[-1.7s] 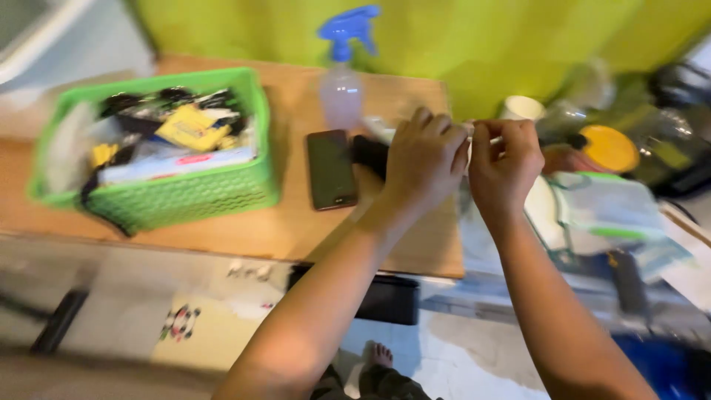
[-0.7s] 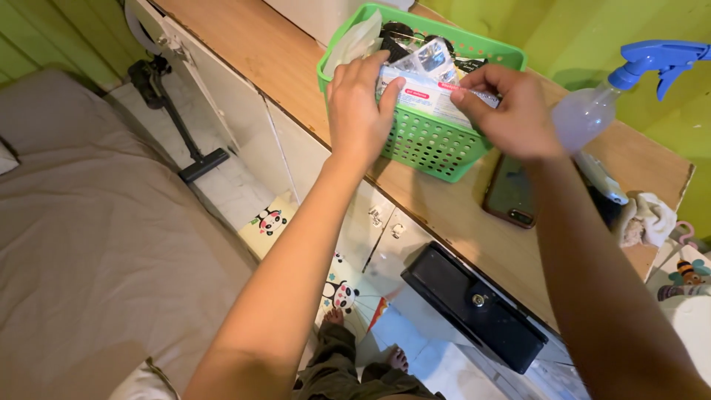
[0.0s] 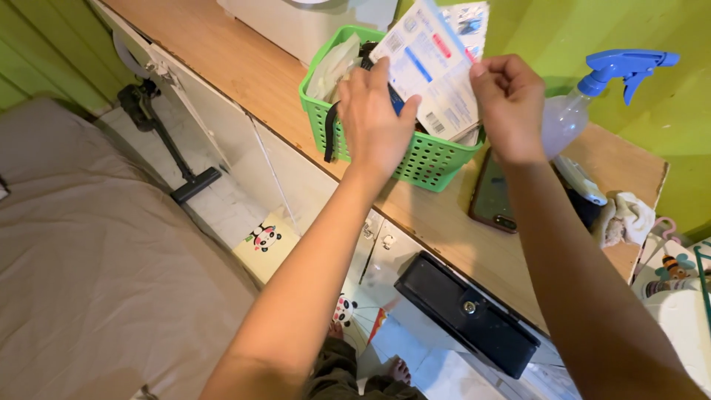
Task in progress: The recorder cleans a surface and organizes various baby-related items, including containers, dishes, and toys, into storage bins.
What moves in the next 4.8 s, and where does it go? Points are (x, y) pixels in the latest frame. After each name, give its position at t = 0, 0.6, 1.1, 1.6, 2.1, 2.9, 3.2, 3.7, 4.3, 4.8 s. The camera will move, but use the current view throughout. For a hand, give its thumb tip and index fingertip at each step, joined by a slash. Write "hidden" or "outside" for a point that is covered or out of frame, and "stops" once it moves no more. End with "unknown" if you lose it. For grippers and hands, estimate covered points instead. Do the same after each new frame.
white and blue medicine box: (431, 69) (421, 91) (416, 100) (416, 100) (416, 100) (416, 100) (416, 100) (416, 100) (416, 100) hidden
left hand: (417, 99)/(384, 53) (396, 92)/(377, 38) outside outside outside outside outside outside outside outside
right hand: (477, 68)/(476, 71) (451, 69)/(470, 35) outside (320, 19)/outside outside outside outside outside outside outside

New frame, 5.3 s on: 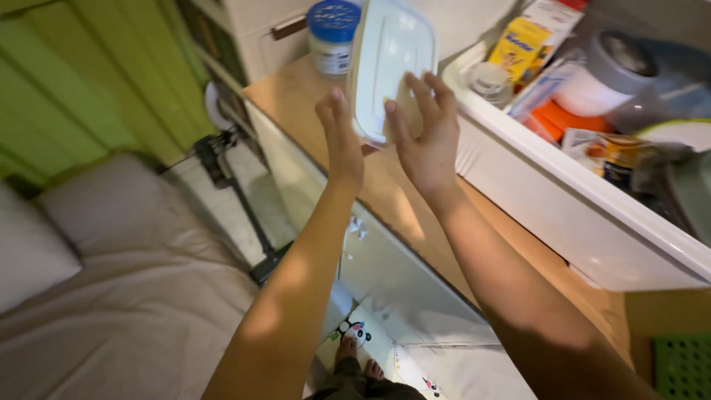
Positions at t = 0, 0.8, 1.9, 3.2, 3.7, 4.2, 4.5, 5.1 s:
clear rectangular container with white lid: (391, 69) (387, 115) stops
grey-green square food container: (687, 194) (687, 194) outside (361, 103) (371, 113) (375, 114) (382, 140) (447, 210)
left hand: (331, 96)/(340, 90) (362, 117)/(320, 102) (703, 132)/(675, 72) (335, 95)/(323, 90) (328, 85)/(350, 95) (337, 83)/(343, 88) (354, 116)/(338, 121) (429, 178)/(411, 170)
right hand: (391, 104)/(410, 75) (403, 150)/(409, 130) outside (401, 104)/(405, 105) (403, 107)/(404, 128) (411, 100)/(402, 123) (415, 130)/(402, 153) (484, 225)/(472, 249)

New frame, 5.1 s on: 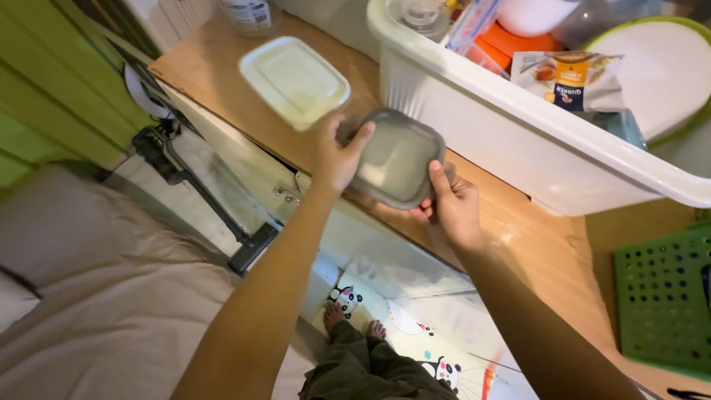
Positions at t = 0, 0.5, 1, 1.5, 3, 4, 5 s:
grey-green square food container: (396, 158) (394, 163) (380, 155) (382, 157) (381, 171) (392, 153) (390, 165)
small white measuring scoop: hidden hidden hidden hidden (408, 138) (442, 129) (419, 165)
left hand: (372, 127)/(353, 123) (388, 169)/(351, 152) (348, 143)/(333, 160) (349, 140)/(339, 155) (276, 130)/(291, 130) (360, 144)/(346, 156) (400, 148)/(380, 123)
right hand: (436, 165)/(428, 193) (442, 160)/(450, 168) (419, 137)/(416, 161) (419, 137)/(414, 157) (421, 162)/(418, 167) (449, 155)/(446, 153) (398, 210)/(433, 194)

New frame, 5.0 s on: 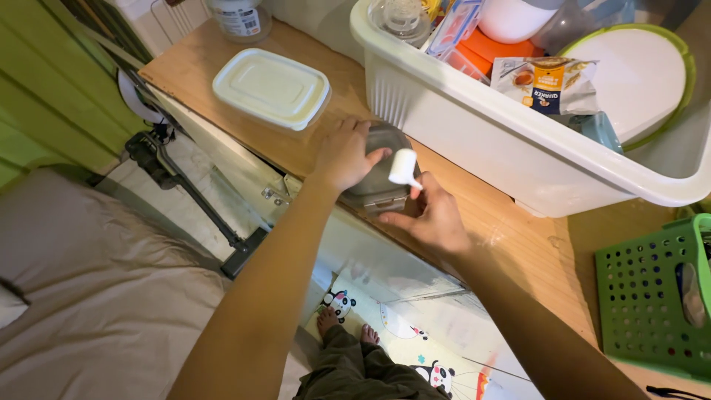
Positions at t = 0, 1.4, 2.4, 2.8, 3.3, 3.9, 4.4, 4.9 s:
grey-green square food container: (378, 169) (375, 177) (546, 267) (707, 317) outside outside outside outside
small white measuring scoop: (404, 169) (440, 147) (628, 212) outside outside outside outside outside
left hand: (387, 152)/(367, 129) (366, 140)/(359, 154) (532, 210)/(525, 222) (654, 248)/(636, 263) outside outside outside outside
right hand: (384, 213)/(417, 197) (428, 177)/(427, 174) (599, 235)/(592, 240) outside outside outside outside outside

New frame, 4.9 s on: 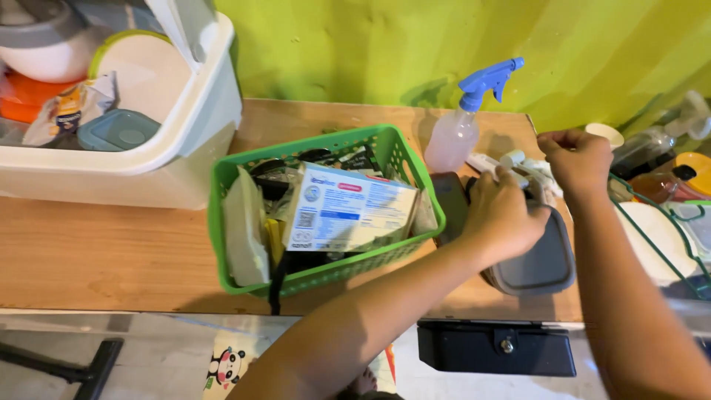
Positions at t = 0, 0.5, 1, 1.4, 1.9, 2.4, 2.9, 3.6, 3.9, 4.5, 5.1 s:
Quaker oats sachet: (72, 109) (72, 109) (76, 102) (78, 96) (103, 69) (339, 41) (434, 104) hidden hidden hidden hidden
clear plastic compartment tray: (15, 123) (15, 123) (15, 123) (15, 123) (15, 123) (15, 123) (15, 123) (18, 118) (19, 116) outside outside
left hand: (546, 209)/(496, 166) (346, 106)/(347, 102) (65, 91)/(48, 83) (53, 116)/(52, 117) (81, 44)/(50, 28) (292, 75)/(266, 43) (330, 132)/(327, 109) outside outside outside outside
right hand: (545, 140)/(547, 138) (384, 89)/(384, 87) (131, 69)/(156, 75) (89, 113)/(106, 64) (90, 44)/(83, 5) (349, 44)/(364, 24) (444, 107)/(457, 103) (34, 5)/(75, 27) (20, 126)/(36, 100) (14, 83)/(25, 70) outside

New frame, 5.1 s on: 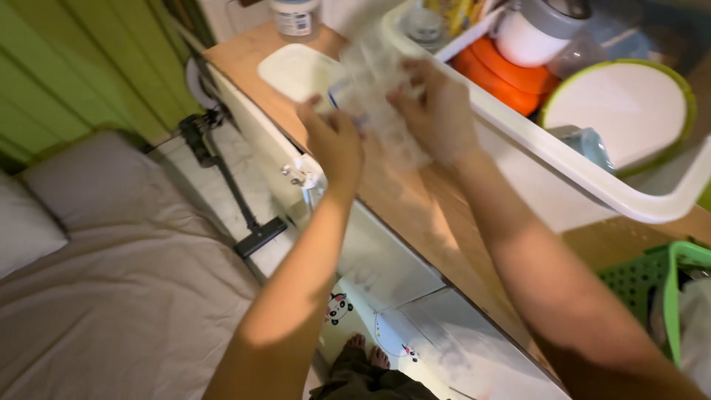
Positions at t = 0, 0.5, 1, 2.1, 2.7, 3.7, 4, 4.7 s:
clear rectangular container with white lid: (298, 73) (298, 73) (298, 73) (298, 73) (298, 73) (292, 68) (266, 66) (245, 42)
clear plastic compartment tray: (383, 100) (381, 157) (390, 158) stops
small clear blue-rimmed lid: (347, 100) (357, 158) (366, 167) stops
round white dish with green rim: (618, 114) (618, 114) (618, 114) (643, 119) (596, 56) (336, 103) (339, 114) (335, 84)
left hand: (337, 110)/(319, 97) (360, 155)/(350, 151) (464, 97)/(456, 63) (619, 49)/(625, 84) outside/(471, 4) (298, 91)/(298, 98) (265, 81)/(259, 79) (298, 48)/(303, 57)
right hand: (393, 94)/(405, 64) (397, 156)/(392, 128) (475, 72)/(475, 62) (665, 126)/(691, 106) (669, 37)/outside (389, 98)/(379, 84) (383, 108)/(379, 91) (344, 90)/(347, 78)

